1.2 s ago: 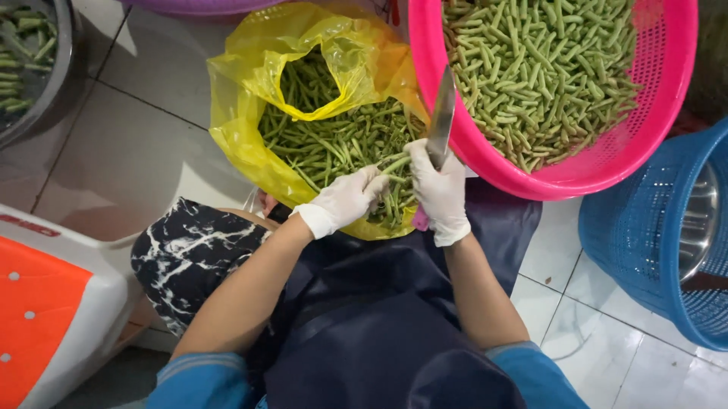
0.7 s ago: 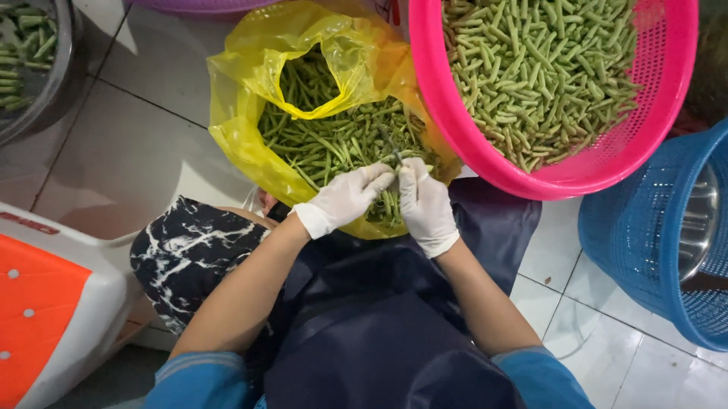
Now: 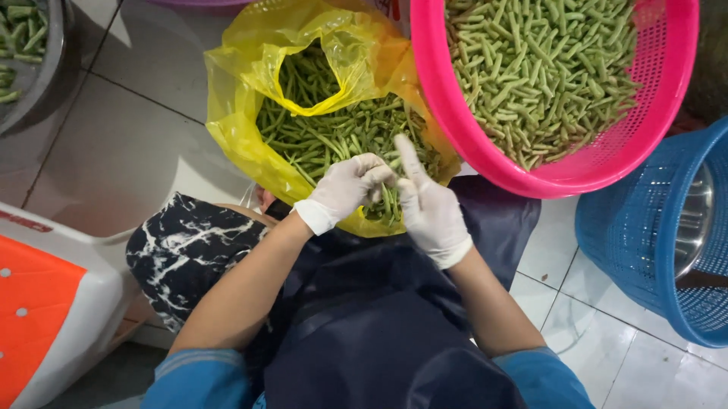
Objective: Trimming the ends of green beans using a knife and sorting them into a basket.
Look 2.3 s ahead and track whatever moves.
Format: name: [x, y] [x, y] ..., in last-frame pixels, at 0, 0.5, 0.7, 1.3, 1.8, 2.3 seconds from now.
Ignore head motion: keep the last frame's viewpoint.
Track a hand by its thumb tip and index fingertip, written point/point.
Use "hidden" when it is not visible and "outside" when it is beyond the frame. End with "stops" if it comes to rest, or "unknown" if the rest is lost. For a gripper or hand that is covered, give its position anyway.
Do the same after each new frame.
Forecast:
knife with pink handle: [448, 136] [491, 122] [470, 128] [537, 110] [451, 151] [400, 146]
green bean: [395, 178] [458, 150] [442, 157] hidden hidden hidden
green bean: hidden hidden hidden hidden [341, 157] [388, 165]
left hand: [394, 172]/[392, 184] [393, 183]/[390, 190] [376, 184]/[380, 177] [300, 122]/[285, 125] [345, 166]/[346, 159] [377, 181]/[371, 176]
right hand: [406, 177]/[404, 134] [497, 135]/[460, 141] [494, 130]/[446, 141] [554, 115]/[501, 153] [468, 150]/[444, 143] [412, 166]/[403, 152]

